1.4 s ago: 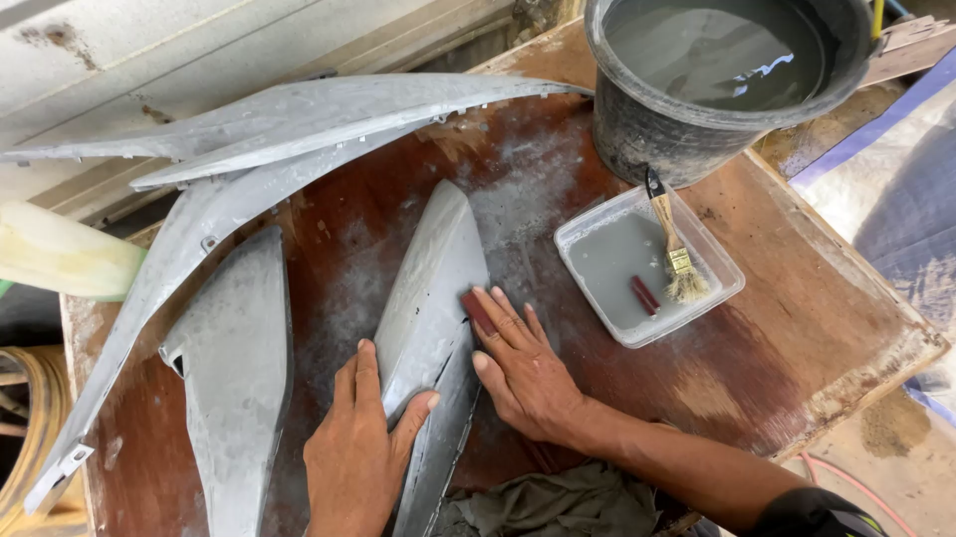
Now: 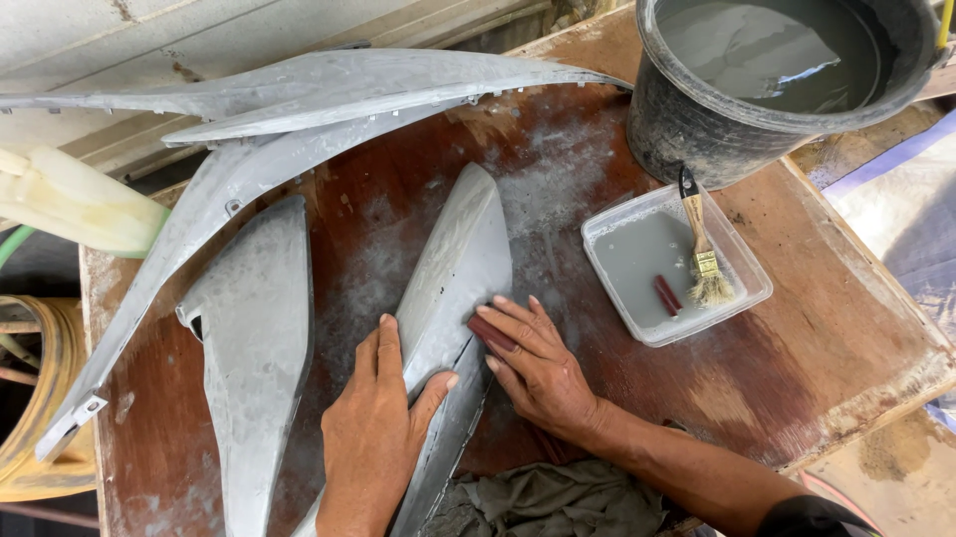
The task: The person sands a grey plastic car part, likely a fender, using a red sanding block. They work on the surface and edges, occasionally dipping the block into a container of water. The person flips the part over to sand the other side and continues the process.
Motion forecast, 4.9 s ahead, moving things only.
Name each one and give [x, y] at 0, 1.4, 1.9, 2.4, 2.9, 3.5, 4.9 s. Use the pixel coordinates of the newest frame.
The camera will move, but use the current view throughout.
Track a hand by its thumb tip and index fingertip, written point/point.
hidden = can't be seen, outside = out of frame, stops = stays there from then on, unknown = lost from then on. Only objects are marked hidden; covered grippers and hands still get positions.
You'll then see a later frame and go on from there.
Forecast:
red folded sanding block: [490, 333] [477, 355] [477, 347] [477, 322] [477, 301] [468, 297] [495, 251]
left hand: [451, 374]/[380, 324] [462, 390]/[387, 325] stops
right hand: [493, 363]/[478, 331] [482, 385]/[461, 356] [485, 377]/[460, 338] [487, 355]/[464, 314] [485, 335]/[466, 309] [470, 337]/[455, 290] [484, 293]/[476, 243]

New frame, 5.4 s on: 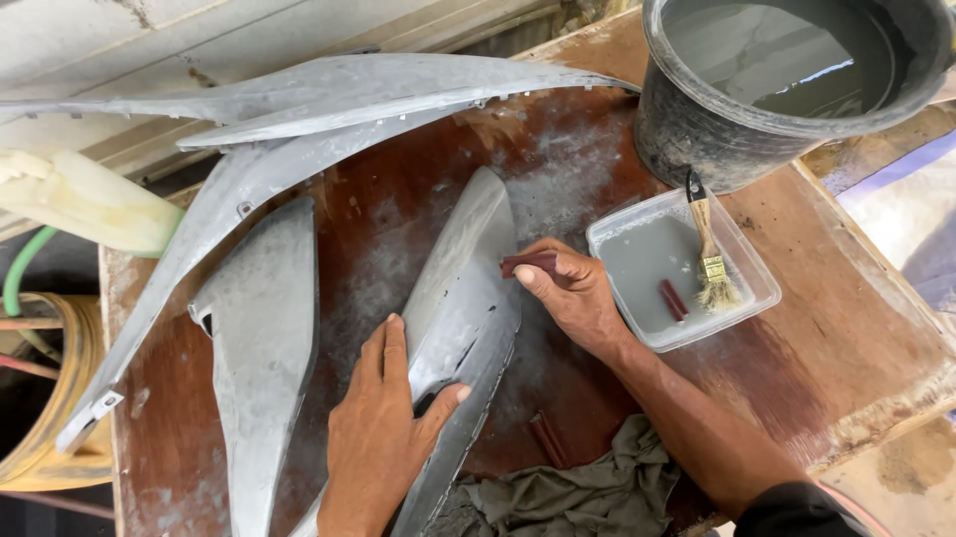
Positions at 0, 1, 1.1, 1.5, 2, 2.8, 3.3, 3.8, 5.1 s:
grey forked plastic body panel: [448, 306] [449, 306] [448, 306] [451, 277] [442, 329] [436, 326] [456, 300] [450, 257] [440, 263]
red folded sanding block: [529, 264] [519, 267] [495, 277] [450, 332] [453, 309] [460, 281] [485, 273] [474, 330] [451, 416]
left hand: [466, 385]/[389, 323] [468, 380]/[391, 322] [468, 380]/[392, 323] [467, 391]/[399, 325] [468, 392]/[397, 327] [425, 406]/[370, 358] [448, 374]/[393, 324] [431, 327]/[390, 285] [404, 363]/[379, 319]
right hand: [520, 277]/[510, 278] [517, 282]/[509, 299] [492, 301]/[476, 282] [457, 357]/[430, 330] [458, 331]/[434, 313] [463, 308]/[474, 325] [488, 297]/[468, 269] [476, 353]/[457, 326] [452, 438]/[454, 425]

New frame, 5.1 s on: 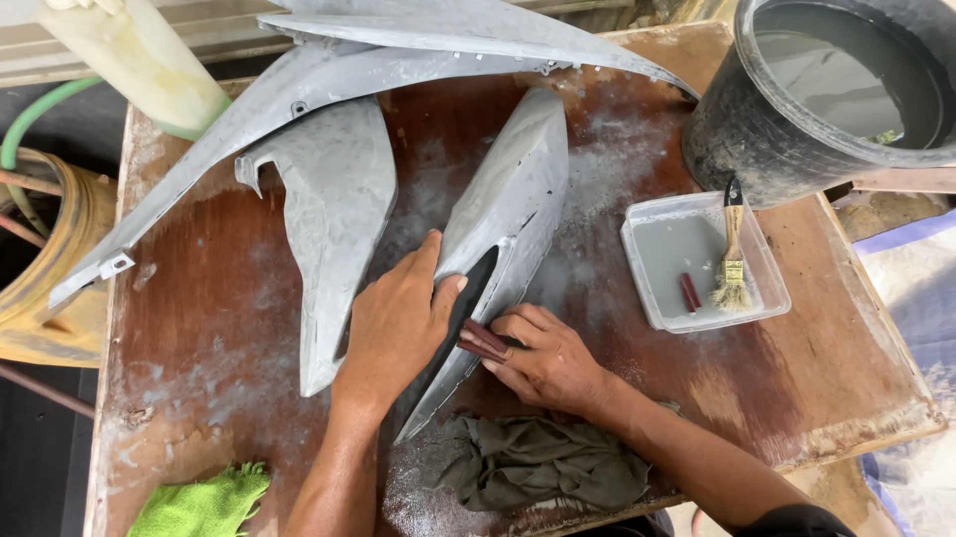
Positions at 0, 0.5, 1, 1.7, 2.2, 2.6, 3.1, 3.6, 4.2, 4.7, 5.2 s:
red folded sanding block: [482, 342] [542, 307] [576, 290] [621, 268] [507, 307] [495, 339] [470, 381] [470, 372] [430, 432] [429, 429] [477, 379]
left hand: [454, 278]/[432, 238] [491, 298]/[473, 249] [696, 318]/[658, 300] [555, 274]/[555, 250] [453, 287]/[450, 239] [455, 285]/[452, 236] [456, 282]/[453, 233] [462, 277]/[455, 231] stops
right hand: [483, 360]/[482, 352] [544, 322]/[529, 309] [677, 268]/[683, 270] [616, 290]/[615, 292] [504, 329]/[495, 310] [497, 356]/[485, 337] [467, 391]/[472, 379] [469, 389]/[468, 378] [440, 431]/[446, 429] [435, 427]/[440, 425] [478, 393]/[494, 390]

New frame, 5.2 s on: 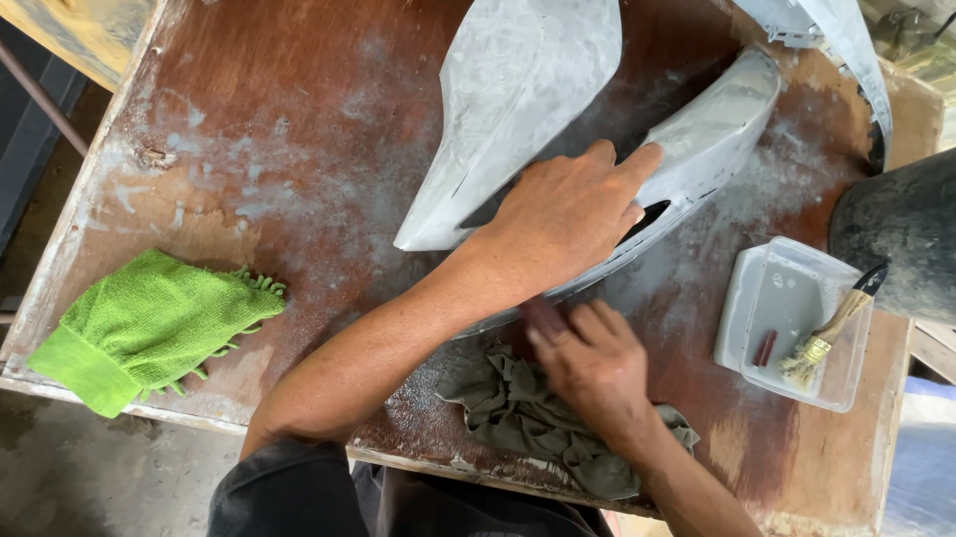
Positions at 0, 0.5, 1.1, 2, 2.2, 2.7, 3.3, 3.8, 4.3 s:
red folded sanding block: [542, 316] [543, 321] [623, 281] [628, 282] [611, 292] [618, 286] [529, 334] [547, 320] [561, 312]
left hand: [623, 209]/[644, 164] [625, 220]/[650, 170] [638, 213]/[653, 152] [638, 212]/[656, 152] [637, 214]/[657, 153] [634, 213]/[660, 151] [634, 210]/[651, 152] stops
right hand: [538, 332]/[550, 336] [536, 333]/[544, 334] [615, 294]/[615, 291] [612, 291]/[616, 275] [596, 299]/[599, 279] [606, 298]/[610, 276] [521, 341]/[517, 318] [531, 323]/[535, 300] [553, 314]/[556, 308]

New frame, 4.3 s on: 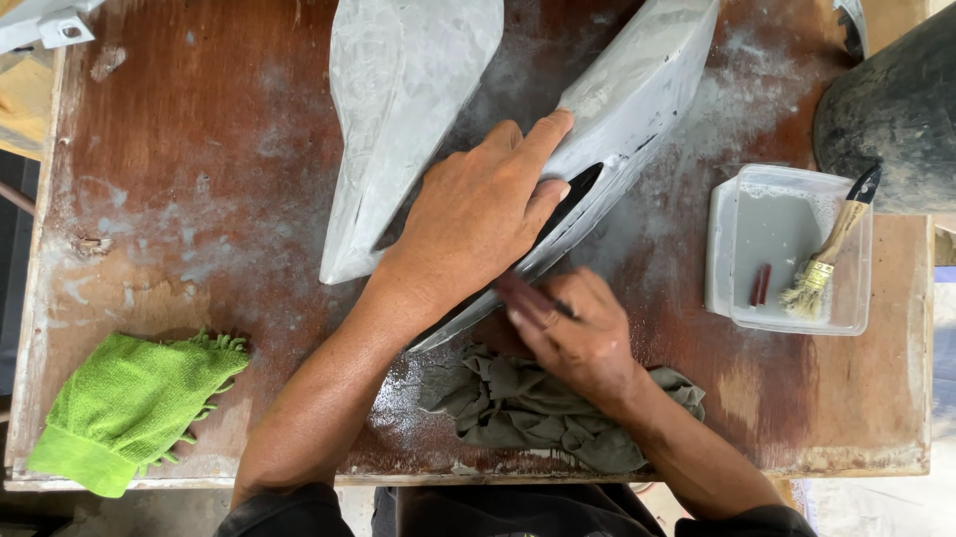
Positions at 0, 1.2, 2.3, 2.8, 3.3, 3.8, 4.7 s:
red folded sanding block: [523, 297] [592, 234] [611, 220] [628, 199] [637, 186] [627, 195] [641, 181]
right hand: [515, 301]/[516, 295] [578, 246]/[577, 233] [591, 237]/[589, 221] [609, 215]/[611, 193] [615, 206]/[619, 177] [604, 216]/[608, 191] [616, 202]/[620, 173]

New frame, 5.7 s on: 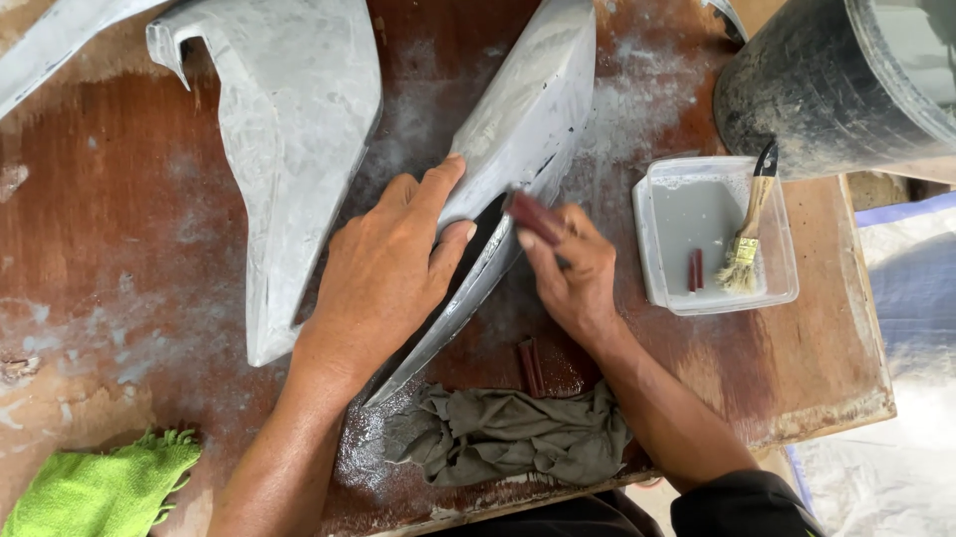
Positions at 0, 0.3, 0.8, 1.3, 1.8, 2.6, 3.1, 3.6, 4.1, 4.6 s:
grey forked plastic body panel: [494, 155] [491, 153] [497, 155] [492, 154] [494, 156] [490, 159] [486, 158] [483, 161] [478, 164] [470, 161]
red folded sanding block: [535, 218] [536, 228] [535, 204] [536, 210] [533, 238] [519, 259] [517, 255] [462, 340] [447, 353] [430, 360]
left hand: [461, 226]/[450, 160] [458, 228]/[447, 159] [462, 228]/[451, 157] [459, 227]/[447, 158] [459, 229]/[448, 162] [458, 229]/[446, 162] [457, 229]/[442, 162] [456, 231]/[441, 171] [451, 227]/[434, 174] [444, 225]/[429, 171]
right hand: [520, 239]/[516, 222] [521, 251]/[516, 226] [518, 225]/[514, 201] [519, 234]/[516, 208] [517, 260]/[513, 233] [506, 282]/[499, 256] [506, 276]/[500, 253] [458, 355]/[435, 338] [442, 365]/[424, 349] [423, 370]/[408, 361]

